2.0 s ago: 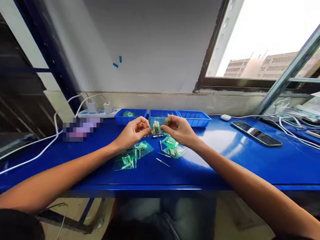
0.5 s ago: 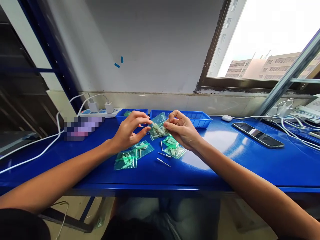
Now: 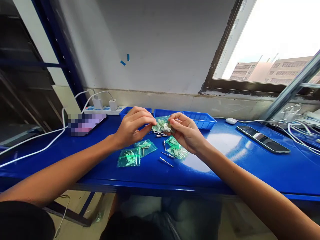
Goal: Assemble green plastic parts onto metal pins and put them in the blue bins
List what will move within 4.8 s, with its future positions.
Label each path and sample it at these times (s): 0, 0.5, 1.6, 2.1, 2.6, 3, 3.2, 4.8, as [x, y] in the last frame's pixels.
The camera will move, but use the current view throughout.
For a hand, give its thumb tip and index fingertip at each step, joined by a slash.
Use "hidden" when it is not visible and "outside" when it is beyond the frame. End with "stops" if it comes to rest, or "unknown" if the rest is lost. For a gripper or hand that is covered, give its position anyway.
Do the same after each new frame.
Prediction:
small green plastic bag of parts: [162, 125] [159, 124] [160, 124] [161, 125] [161, 125] [173, 115] [166, 123] hidden
left hand: [153, 125]/[155, 126] [154, 123]/[150, 123] [157, 123]/[152, 121] [158, 126]/[153, 125] [158, 126]/[150, 126] [156, 121]/[159, 133] [156, 119]/[162, 136] [151, 129]/[151, 129]
right hand: [171, 120]/[171, 121] [165, 128]/[166, 126] [165, 127]/[170, 127] [167, 126]/[172, 127] [166, 126]/[167, 125] [184, 115]/[181, 117] [176, 122]/[171, 124] [238, 188]/[235, 183]

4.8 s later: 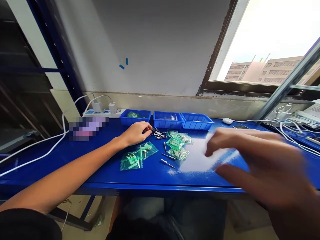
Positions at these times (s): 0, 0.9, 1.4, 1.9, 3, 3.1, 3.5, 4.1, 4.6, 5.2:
left hand: [151, 132]/[152, 131] [146, 132]/[145, 134] [155, 133]/[155, 134] [155, 134]/[152, 140] [154, 135]/[150, 142] stops
right hand: [236, 185]/[233, 182] [160, 135]/[158, 128] [159, 133]/[161, 136] [159, 135]/[161, 139] [157, 139]/[159, 141] [157, 139]/[159, 141] [157, 138]/[158, 140] stops

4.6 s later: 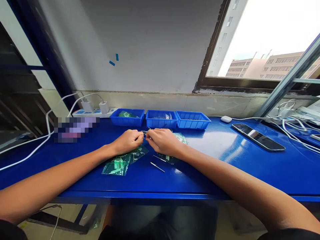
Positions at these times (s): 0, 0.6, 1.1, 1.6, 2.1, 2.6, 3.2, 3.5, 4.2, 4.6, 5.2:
thin metal pin: [145, 132] [145, 132] [145, 132] [147, 132] [147, 133] [145, 134] [143, 132] [146, 129] [153, 119] [197, 109] [194, 114]
left hand: [144, 136]/[138, 144] [143, 136]/[139, 144] [144, 137]/[139, 145] [146, 133]/[145, 138] [146, 134]/[144, 142] [144, 133]/[141, 142] [142, 130]/[138, 139] [142, 129]/[142, 133] [143, 133]/[141, 133] [140, 136]/[138, 138] [142, 134]/[145, 131]
right hand: [148, 139]/[150, 141] [148, 138]/[150, 140] [149, 139]/[149, 140] [150, 133]/[152, 135] [151, 134]/[151, 136] [147, 138]/[149, 140] [150, 135]/[148, 139] [151, 130]/[152, 134] [161, 119]/[160, 123] [202, 108]/[201, 109] [198, 113]/[196, 113]

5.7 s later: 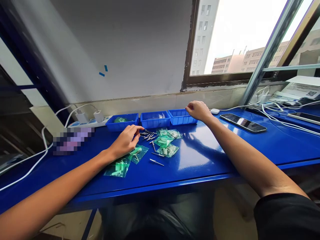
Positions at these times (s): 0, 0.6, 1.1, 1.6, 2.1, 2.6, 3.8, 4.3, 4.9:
left hand: [140, 135]/[144, 131] [141, 133]/[144, 131] [143, 138]/[145, 136] [145, 139]/[144, 141] [145, 139]/[145, 140] [144, 138]/[145, 140] [142, 135]/[142, 136] [143, 137]/[144, 138] [143, 137]/[145, 140]
right hand: [187, 108]/[187, 111] [148, 138]/[148, 136] [146, 138]/[149, 140] [148, 139]/[146, 138] [150, 136]/[148, 135] stops

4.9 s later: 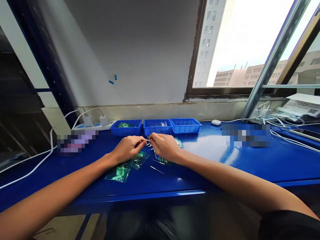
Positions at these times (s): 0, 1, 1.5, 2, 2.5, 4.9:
thin metal pin: [147, 139] [147, 140] [146, 140] [146, 139] [148, 140] [152, 135]
right hand: [151, 141]/[150, 141] [149, 142]/[150, 140] [150, 140]/[151, 141] [150, 141]/[150, 140] [149, 143]/[151, 143] [155, 137]/[156, 143]

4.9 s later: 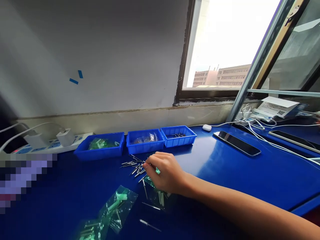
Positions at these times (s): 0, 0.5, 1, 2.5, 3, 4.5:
thin metal pin: [142, 161] [135, 161] [140, 163] [135, 168] [135, 168] [155, 142]
right hand: [145, 166]/[148, 173] [141, 173]/[139, 175] [142, 168]/[139, 162] [140, 172]/[140, 171] [140, 169]/[141, 170] [150, 158]/[149, 155]

